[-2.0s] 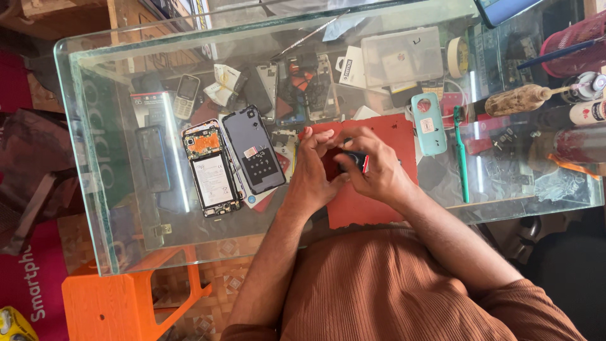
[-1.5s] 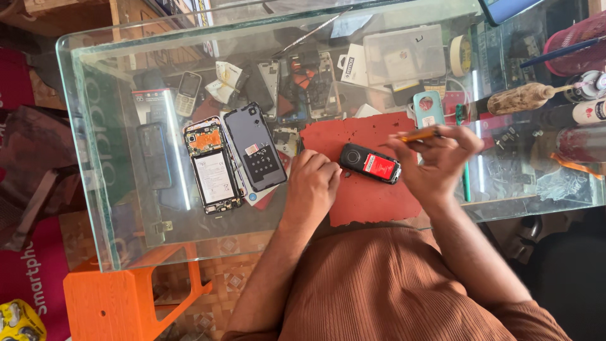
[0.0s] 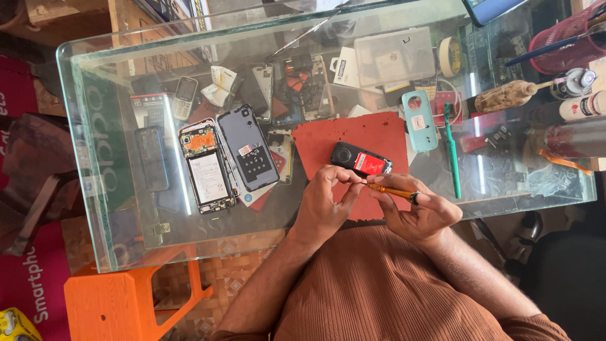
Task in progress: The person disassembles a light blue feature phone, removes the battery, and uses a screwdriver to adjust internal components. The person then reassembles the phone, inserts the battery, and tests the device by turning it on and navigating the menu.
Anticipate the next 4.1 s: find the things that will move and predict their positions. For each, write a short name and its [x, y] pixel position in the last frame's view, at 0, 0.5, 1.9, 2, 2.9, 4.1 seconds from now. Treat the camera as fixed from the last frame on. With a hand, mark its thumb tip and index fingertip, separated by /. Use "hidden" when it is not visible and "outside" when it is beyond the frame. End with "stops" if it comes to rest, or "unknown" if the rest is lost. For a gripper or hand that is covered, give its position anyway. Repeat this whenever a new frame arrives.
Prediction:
orange precision screwdriver: [391, 190] [386, 146] [387, 144] [380, 143] [379, 147] [397, 145]
left hand: [360, 185]/[344, 175] [353, 154]/[359, 138] [359, 177]/[348, 140] [359, 177]/[349, 139] [363, 177]/[346, 138] [364, 175]/[359, 164]
right hand: [377, 190]/[420, 197] [387, 150]/[406, 143] [369, 146]/[399, 132] [375, 157]/[390, 139] [371, 150]/[388, 139] [397, 155]/[401, 152]

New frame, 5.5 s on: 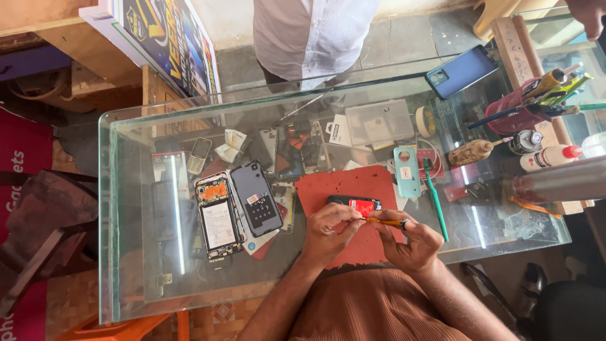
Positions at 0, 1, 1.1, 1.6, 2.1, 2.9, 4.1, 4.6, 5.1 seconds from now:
black feature phone with red battery: [355, 206] [361, 202] [361, 201] [362, 198] [362, 199] [362, 198] [363, 199] [364, 197] [355, 202]
orange precision screwdriver: [385, 222] [393, 208] [392, 208] [393, 206] [387, 210] [389, 207] [393, 206] [420, 177] [377, 207]
left hand: [360, 221]/[358, 216] [360, 215]/[375, 211] [360, 214]/[376, 211] [361, 214]/[380, 208] [372, 214]/[371, 195] [372, 213]/[370, 195] [369, 212]/[370, 194] [363, 200]/[362, 184] [363, 214]/[359, 206]
right hand: [379, 224]/[410, 226] [390, 212]/[404, 204] [391, 211]/[407, 202] [391, 210]/[408, 201] [384, 215]/[399, 209] [375, 215]/[400, 205] [387, 208]/[408, 201] [418, 180]/[425, 181] [373, 213]/[377, 205]

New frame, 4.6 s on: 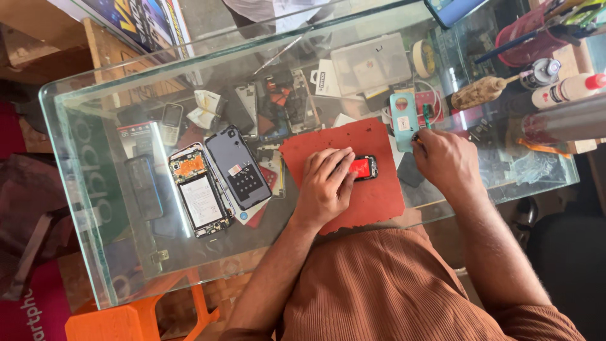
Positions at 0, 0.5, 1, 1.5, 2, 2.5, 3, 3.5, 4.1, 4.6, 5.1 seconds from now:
orange precision screwdriver: [417, 139] [370, 176] [349, 203] [366, 188] [365, 202] [355, 209] [350, 216] [335, 197] [328, 185] stops
left hand: [353, 172]/[352, 153] [354, 187]/[349, 179] [331, 211]/[331, 203] [324, 208]/[321, 203] [328, 209]/[329, 202] [335, 213]/[328, 208] [334, 213]/[327, 209] [327, 202]/[320, 197] [310, 204]/[321, 185] [321, 200]/[320, 191] [325, 192]/[316, 178]
right hand: [415, 142]/[422, 143] [365, 183]/[369, 175] [339, 208]/[352, 204] [365, 192]/[388, 174] [363, 206]/[388, 199] [354, 213]/[376, 208] [344, 218]/[360, 217] [334, 204]/[342, 197] [334, 188]/[329, 178] [333, 191]/[332, 185] [333, 191]/[332, 184]

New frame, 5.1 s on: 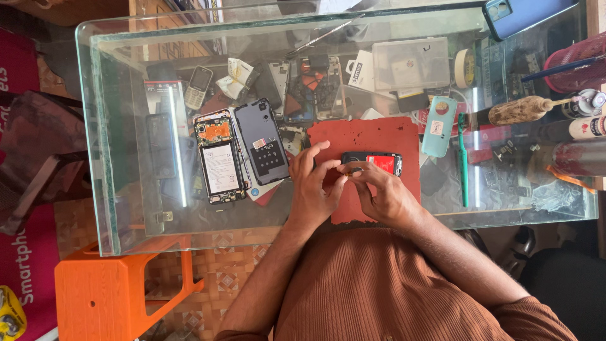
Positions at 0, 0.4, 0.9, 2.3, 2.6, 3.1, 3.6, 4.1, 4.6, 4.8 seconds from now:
left hand: [343, 179]/[338, 164] [344, 180]/[337, 164] [345, 179]/[337, 165] [346, 181]/[338, 166] [344, 180]/[336, 165] [345, 180]/[338, 162] [347, 177]/[334, 143] [351, 173]/[336, 144] [354, 172]/[326, 143] [348, 168]/[325, 141]
right hand: [355, 178]/[359, 170] [356, 177]/[359, 168] [358, 178]/[362, 166] [358, 175]/[364, 167] [356, 177]/[360, 166] [352, 180]/[357, 171] [340, 185]/[351, 175] [344, 184]/[346, 175] [347, 195]/[334, 185] [345, 189]/[333, 180]

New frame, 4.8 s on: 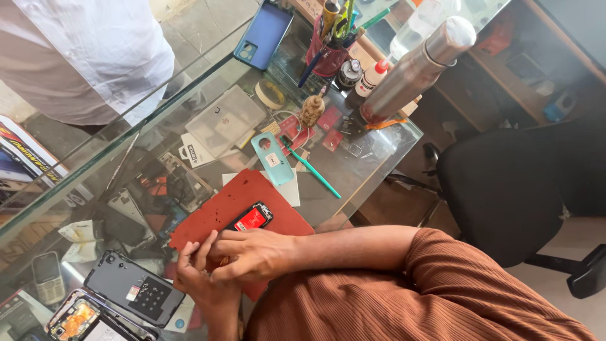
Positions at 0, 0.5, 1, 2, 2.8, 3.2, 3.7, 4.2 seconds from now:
black feature phone with red battery: [247, 223] [245, 238] [225, 252] [223, 250] [214, 253] stops
orange precision screwdriver: hidden hidden [291, 160] [276, 180] [292, 184] [310, 191] [280, 229] [276, 255]
left hand: [233, 250]/[193, 247] [243, 256]/[209, 248] [231, 270]/[204, 257] [230, 265]/[206, 255] [268, 221]/[263, 215] [269, 215]/[269, 213] [232, 262]/[212, 262] [257, 264]/[231, 262]
right hand: [237, 274]/[214, 281] [247, 236]/[245, 215] [290, 165]/[292, 160] [277, 185]/[282, 178] [296, 193]/[287, 187] [310, 198]/[307, 186] [280, 233]/[291, 222] [274, 256]/[291, 247]

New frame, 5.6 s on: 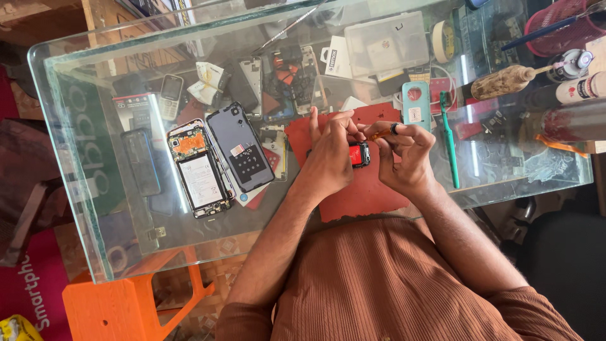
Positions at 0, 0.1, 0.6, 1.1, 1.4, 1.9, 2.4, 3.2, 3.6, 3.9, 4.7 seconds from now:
orange precision screwdriver: [381, 134] [380, 134] [374, 128] [374, 139] [374, 133] [377, 132] [423, 120] [364, 178] [369, 176] [394, 179] [375, 185]
left hand: [342, 152]/[351, 116] [343, 151]/[351, 116] [357, 171]/[339, 134] [355, 174]/[328, 134] [347, 175]/[328, 135] [342, 173]/[329, 136] [349, 166]/[335, 136] [349, 186]/[347, 179] [344, 189]/[343, 183] [349, 189]/[343, 184] [349, 189]/[344, 182]
right hand: [380, 138]/[399, 130] [380, 139]/[397, 130] [371, 141]/[391, 125] [362, 149]/[388, 130] [365, 144]/[385, 131] [365, 134]/[385, 123] [423, 121]/[425, 118] [356, 181]/[366, 176] [372, 178]/[366, 169] [377, 180]/[413, 161] [361, 192]/[392, 184]

